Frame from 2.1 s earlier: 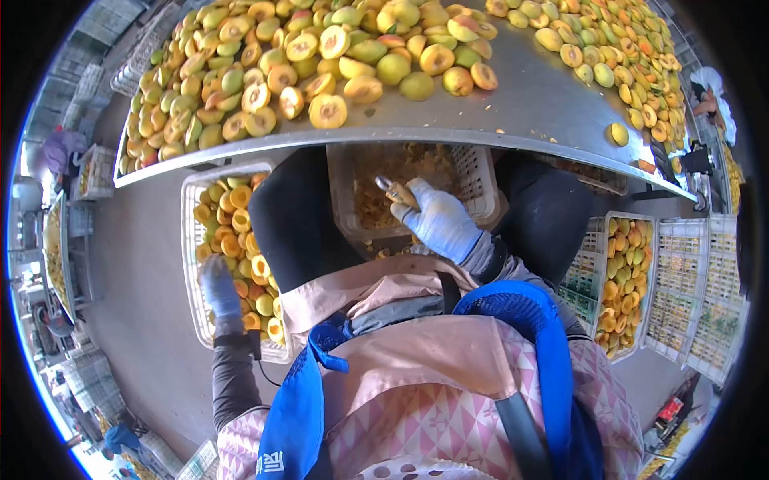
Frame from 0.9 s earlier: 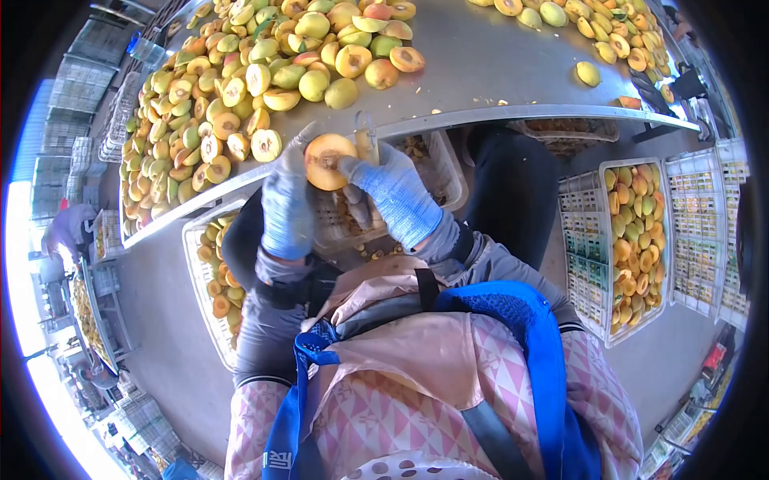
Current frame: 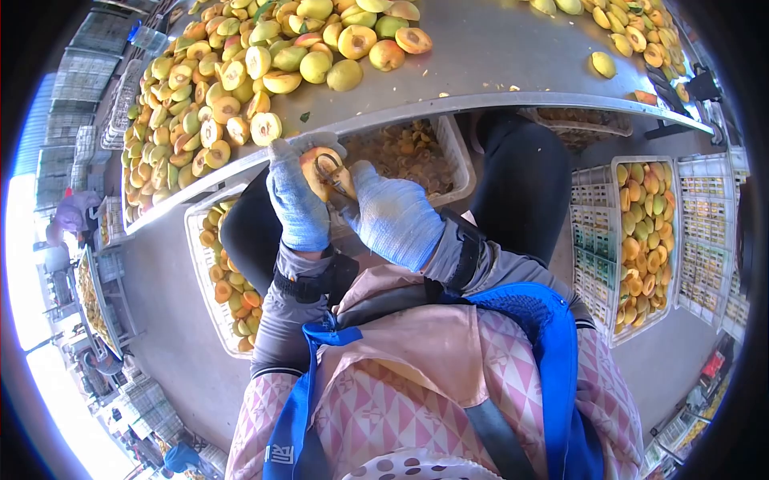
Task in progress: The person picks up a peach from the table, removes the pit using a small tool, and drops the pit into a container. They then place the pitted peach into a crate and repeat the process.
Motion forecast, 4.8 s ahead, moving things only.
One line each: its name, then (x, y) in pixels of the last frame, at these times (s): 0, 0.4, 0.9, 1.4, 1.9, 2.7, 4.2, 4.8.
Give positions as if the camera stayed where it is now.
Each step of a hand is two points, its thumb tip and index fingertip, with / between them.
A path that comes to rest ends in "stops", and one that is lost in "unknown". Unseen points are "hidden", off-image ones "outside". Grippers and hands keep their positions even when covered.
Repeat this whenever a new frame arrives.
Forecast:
pitting knife with wooden handle: (339, 179) (343, 190) (342, 193) (349, 200) (350, 197) (354, 185) (359, 194) (367, 186)
red-blushed peach half: (321, 170) (324, 181) (324, 180) (336, 186) (339, 185) (348, 168) (353, 175) (245, 218)
left hand: (269, 147)/(329, 145) (323, 151)/(334, 155) (271, 148)/(329, 149) (304, 132)/(348, 160) (305, 131)/(342, 156) (310, 132)/(353, 146) (327, 134)/(361, 158) (227, 198)/(240, 197)
right hand: (343, 208)/(357, 183) (345, 216)/(361, 188) (331, 210)/(348, 195) (347, 220)/(363, 199) (352, 221)/(365, 199) (348, 207)/(357, 187) (351, 206)/(352, 219) (366, 204)/(375, 184)

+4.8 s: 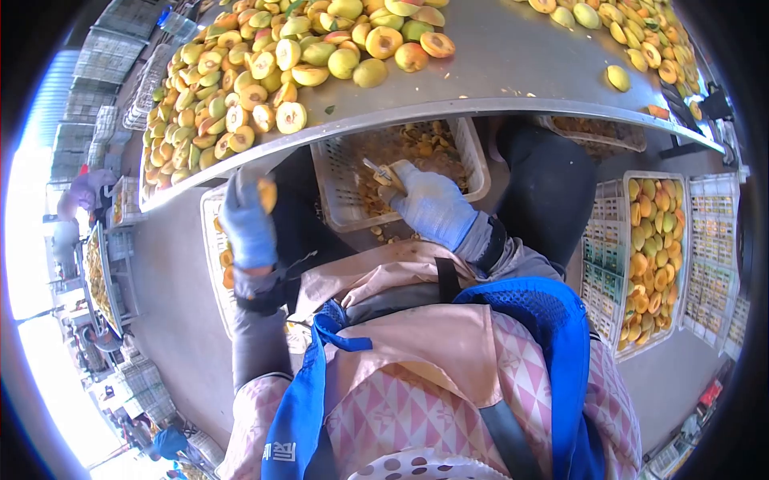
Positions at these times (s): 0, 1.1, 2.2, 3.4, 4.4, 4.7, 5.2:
pitting knife with wooden handle: (386, 176) (376, 163) (381, 163) (377, 179) stops
yellow peach half: (291, 118) (303, 110) (354, 147) (373, 157) (379, 160) stops
left hand: (249, 174)/(262, 176) (306, 114)/(289, 103) (346, 135)/(353, 121) (336, 127)/(376, 131) (353, 123)/(386, 140) (357, 123)/(384, 137) (359, 125)/(387, 142)
right hand: (383, 192)/(393, 175) (373, 181)/(385, 168) (375, 181)/(393, 168) (369, 200)/(374, 180) (380, 209)/(383, 190) (368, 210)/(367, 192) (369, 212)/(368, 211)

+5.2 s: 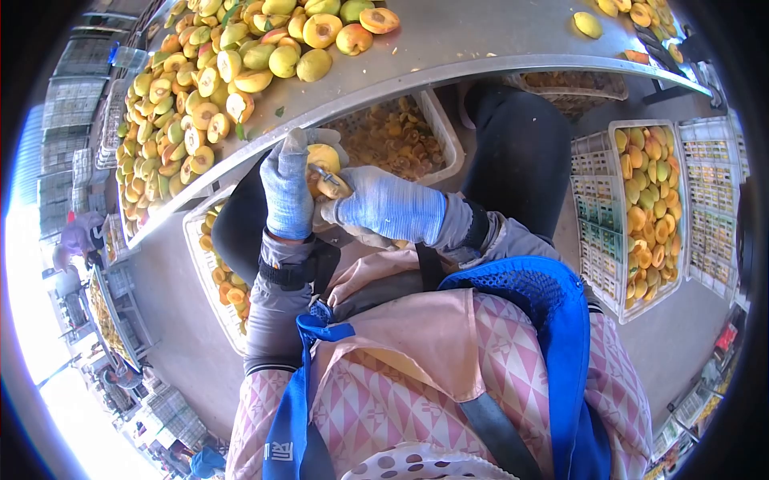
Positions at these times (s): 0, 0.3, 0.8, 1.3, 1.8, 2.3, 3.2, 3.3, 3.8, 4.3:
pitting knife with wooden handle: (330, 184) (329, 184) (334, 182) (338, 175) (341, 180) (343, 172) (356, 159) (364, 155) (345, 170) (334, 168)
yellow peach half: (322, 164) (322, 163) (323, 161) (328, 155) (330, 162) (337, 151) (334, 161) (317, 159) (207, 277) hidden
left hand: (292, 130)/(331, 139) (292, 137)/(321, 139) (295, 136)/(317, 136) (302, 125)/(326, 133) (306, 136)/(328, 138) (308, 126)/(333, 130) (297, 131)/(334, 130) (279, 135)/(321, 132) (195, 261)/(198, 265) (203, 154)/(190, 154)
right hand: (325, 217)/(327, 215) (324, 217)/(325, 218) (341, 200)/(344, 175) (352, 199)/(349, 163) (329, 204)/(324, 183) (332, 192)/(332, 178) (356, 168)/(359, 194) (359, 160)/(362, 179) (343, 185)/(358, 171) (330, 186)/(345, 168)

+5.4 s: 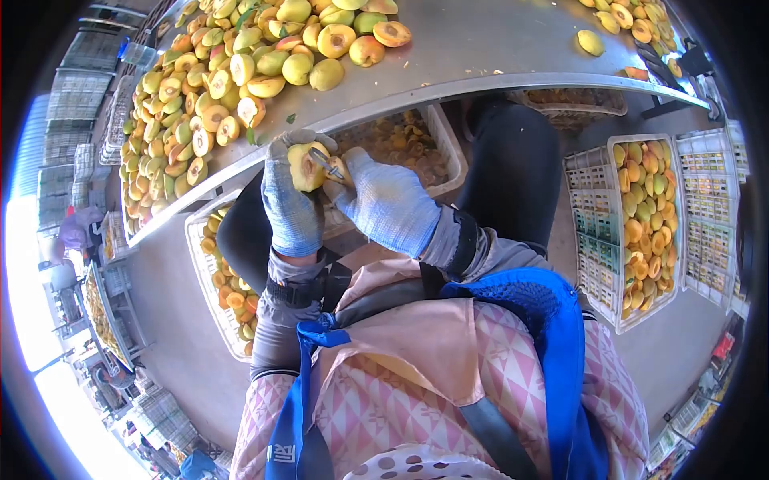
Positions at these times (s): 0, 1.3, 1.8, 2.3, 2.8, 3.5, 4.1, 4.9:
pitting knife with wooden handle: (334, 169) (341, 191) (343, 187) (343, 187) (343, 191) (344, 192) (342, 194) (345, 187)
greenish-yellow peach half: (308, 166) (329, 173) (330, 171) (336, 165) stops
left hand: (274, 148)/(313, 140) (306, 146)/(331, 149) (295, 133)/(341, 143) (292, 131)/(340, 141) (294, 134)/(335, 145) (310, 132)/(348, 153) (313, 138)/(349, 155) (304, 138)/(335, 149)
right hand: (331, 190)/(351, 172) (351, 212)/(356, 189) (347, 208)/(355, 183) (344, 207)/(350, 191) (348, 213)/(352, 192) (341, 216)/(341, 197) (336, 218)/(336, 207) (344, 208)/(341, 181)

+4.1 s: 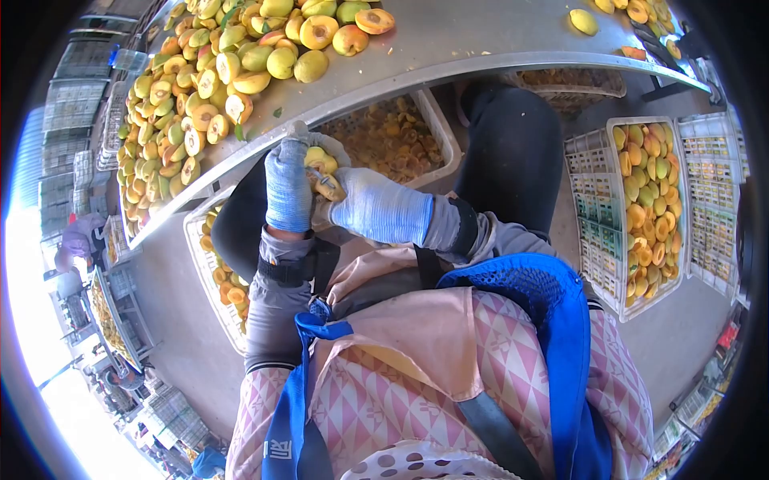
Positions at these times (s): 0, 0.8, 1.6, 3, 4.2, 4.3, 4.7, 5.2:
pitting knife with wooden handle: (327, 186) (328, 178) (336, 159) (331, 130) (324, 158) (323, 162) (325, 180) (328, 184)
greenish-yellow peach half: (320, 164) (315, 161) (262, 178) hidden hidden hidden hidden hidden
orange-yellow peach half: (239, 107) (239, 107) (239, 107) (308, 157) (298, 151) (301, 152) (305, 164) (313, 161)
left hand: (293, 131)/(331, 146) (283, 132)/(317, 141) (226, 155)/(267, 152) (291, 132)/(314, 131) (271, 144)/(291, 125) (269, 148)/(292, 127) (280, 138)/(314, 139) (270, 134)/(317, 137)
right hand: (320, 211)/(322, 199) (327, 200)/(324, 172) (333, 166)/(332, 160) (315, 149)/(332, 129) (322, 182)/(338, 161) (319, 187)/(334, 164) (332, 198)/(341, 180) (338, 206)/(342, 176)

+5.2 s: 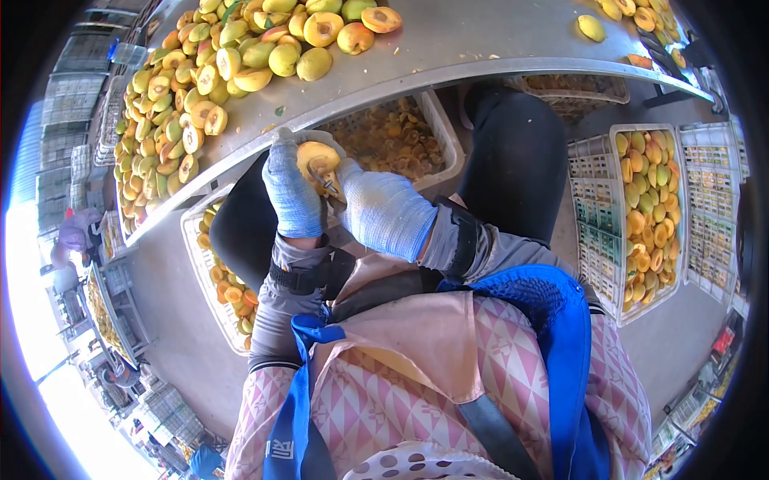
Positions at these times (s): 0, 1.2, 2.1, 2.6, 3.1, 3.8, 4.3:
pitting knife with wooden handle: (332, 187) (330, 187) (335, 162) (325, 174) (316, 162) (325, 161) (327, 153)
orange-yellow peach half: (317, 164) (320, 164) (292, 168) hidden hidden hidden hidden
orange-yellow peach half: (215, 120) (215, 120) (215, 120) (215, 120) (215, 120) (220, 112) (299, 163)
left hand: (273, 135)/(321, 138) (291, 125)/(325, 140) (249, 138)/(286, 135) (190, 263)/(188, 259) (306, 158)/(313, 140) (227, 115)/(208, 113) (259, 147)/(298, 131)
right hand: (341, 210)/(346, 180) (322, 216)/(313, 190) (338, 173)/(333, 174) (323, 189)/(330, 175) (316, 168)/(320, 185) (317, 177)/(331, 166) (302, 165)/(319, 144)

